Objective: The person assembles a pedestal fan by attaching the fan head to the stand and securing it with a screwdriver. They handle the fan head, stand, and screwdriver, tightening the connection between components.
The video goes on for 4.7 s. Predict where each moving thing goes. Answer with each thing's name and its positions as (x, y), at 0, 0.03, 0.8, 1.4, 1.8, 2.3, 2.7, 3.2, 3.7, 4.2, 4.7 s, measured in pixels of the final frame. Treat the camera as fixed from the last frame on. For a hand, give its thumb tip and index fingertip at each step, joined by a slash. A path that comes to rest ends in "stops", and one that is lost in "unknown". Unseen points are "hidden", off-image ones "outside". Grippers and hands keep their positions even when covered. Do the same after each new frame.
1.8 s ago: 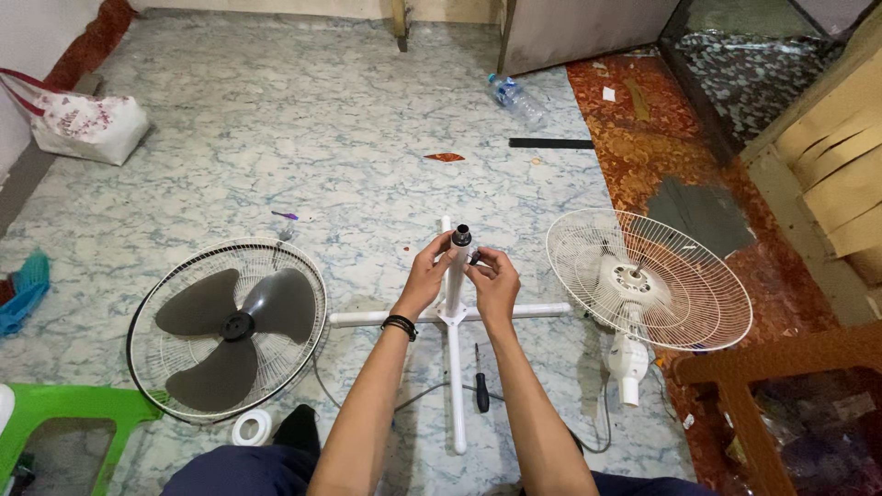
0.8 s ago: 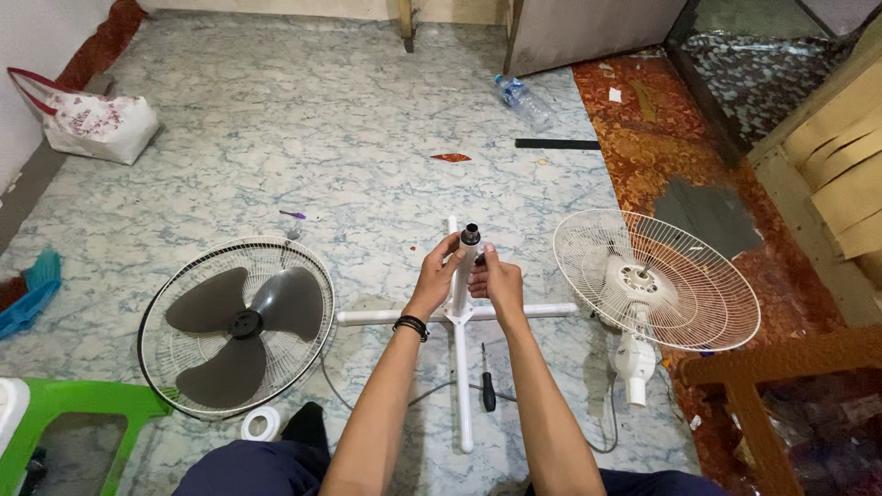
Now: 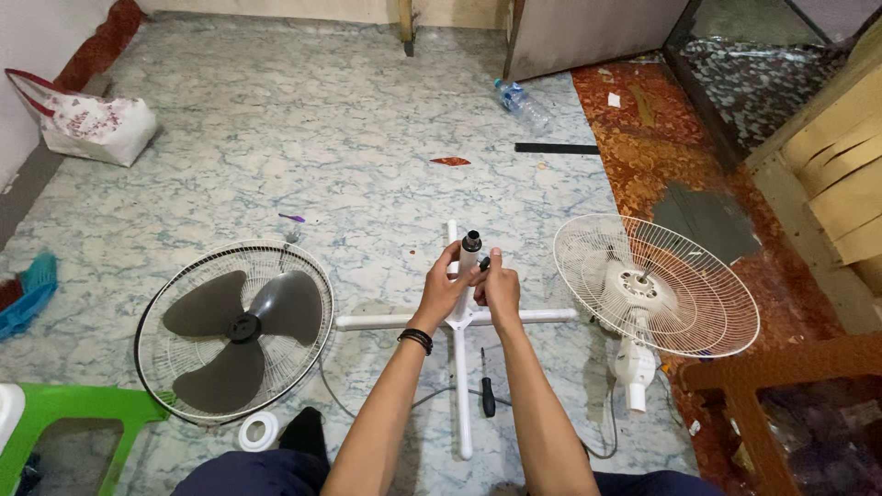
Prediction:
left hand: (477, 268)/(464, 241) (477, 268)/(464, 241) (472, 268)/(462, 242) (469, 251)/(465, 223) (473, 252)/(475, 230) (473, 252)/(474, 231) (475, 250)/(474, 231) (475, 250)/(475, 232) (474, 249)/(477, 230) (473, 233)/(474, 218) (472, 216)/(481, 202)
right hand: (498, 249)/(477, 284) (498, 249)/(478, 283) (512, 257)/(501, 265) (482, 273)/(496, 258) (479, 274)/(492, 260) (478, 271)/(490, 258) (478, 269)/(489, 258) (483, 261)/(484, 267) (493, 257)/(484, 270) (498, 259)/(490, 272) (482, 269)/(483, 260)

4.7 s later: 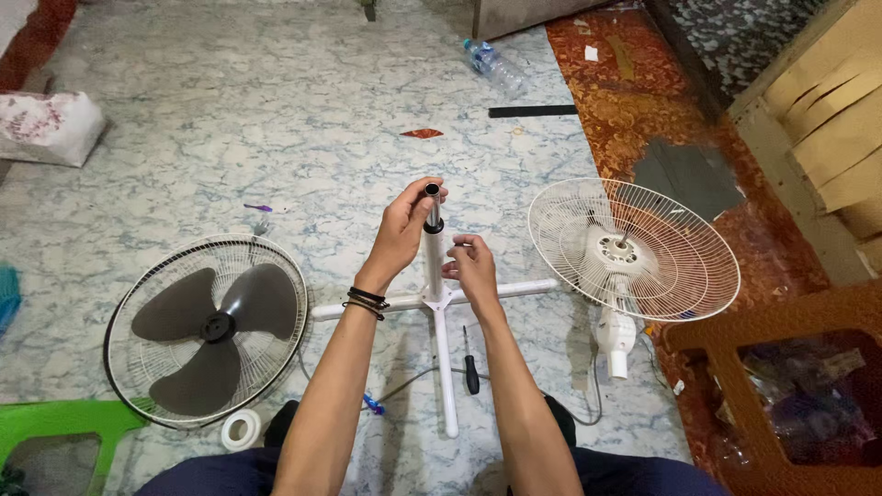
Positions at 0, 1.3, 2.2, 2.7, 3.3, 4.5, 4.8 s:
black locking knob: (462, 247) (450, 240) (451, 244) (446, 249) (450, 254) stops
left hand: (430, 199)/(440, 183) (442, 176)/(424, 155) (439, 215)/(432, 192) (440, 207)/(434, 193) (439, 214)/(442, 200) (444, 220)/(436, 210) (445, 226)/(441, 213)
right hand: (454, 251)/(455, 241) (427, 232)/(435, 216) (426, 239)/(434, 216) (425, 249)/(436, 230) (421, 253)/(439, 237) (450, 268)/(448, 243) (450, 270)/(441, 247)

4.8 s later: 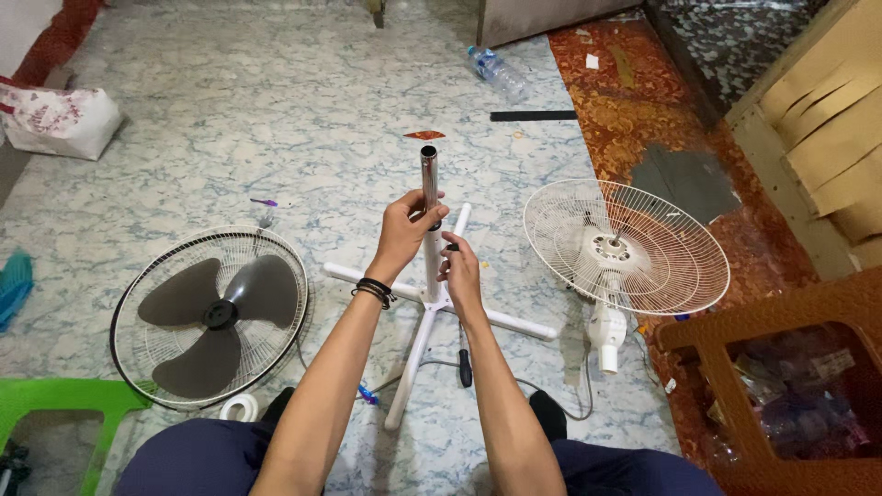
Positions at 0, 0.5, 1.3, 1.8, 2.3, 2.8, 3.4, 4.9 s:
left hand: (445, 209)/(442, 197) (437, 211)/(438, 203) (433, 214)/(433, 226) (435, 215)/(437, 210) stops
right hand: (450, 256)/(443, 234) (451, 256)/(443, 236) (451, 257)/(444, 236) (444, 250)/(451, 233) (432, 251)/(450, 238) (431, 250)/(447, 239) (429, 250)/(447, 239) (455, 240)/(437, 261)

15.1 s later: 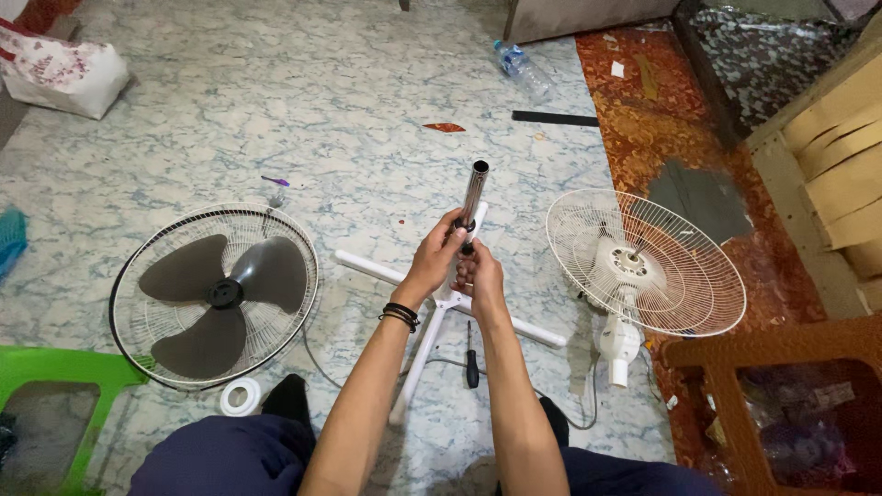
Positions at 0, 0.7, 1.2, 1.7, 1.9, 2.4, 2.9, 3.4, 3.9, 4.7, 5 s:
left hand: (463, 231)/(463, 211) (466, 233)/(463, 207) (471, 211)/(468, 191) (472, 212)/(467, 192) (472, 212)/(467, 192) (476, 211)/(469, 189) (477, 178)/(479, 160) (479, 177)/(479, 163) (480, 179)/(479, 164) (480, 182)/(479, 166) (479, 186)/(477, 171)
right hand: (478, 240)/(461, 257) (472, 240)/(464, 258) (475, 240)/(463, 258) (474, 241)/(460, 256) (472, 243)/(460, 257) (471, 243)/(457, 256) (468, 242)/(456, 258) (468, 241)/(457, 257) (465, 243)/(459, 258) (461, 254)/(470, 247) (461, 254)/(470, 245)

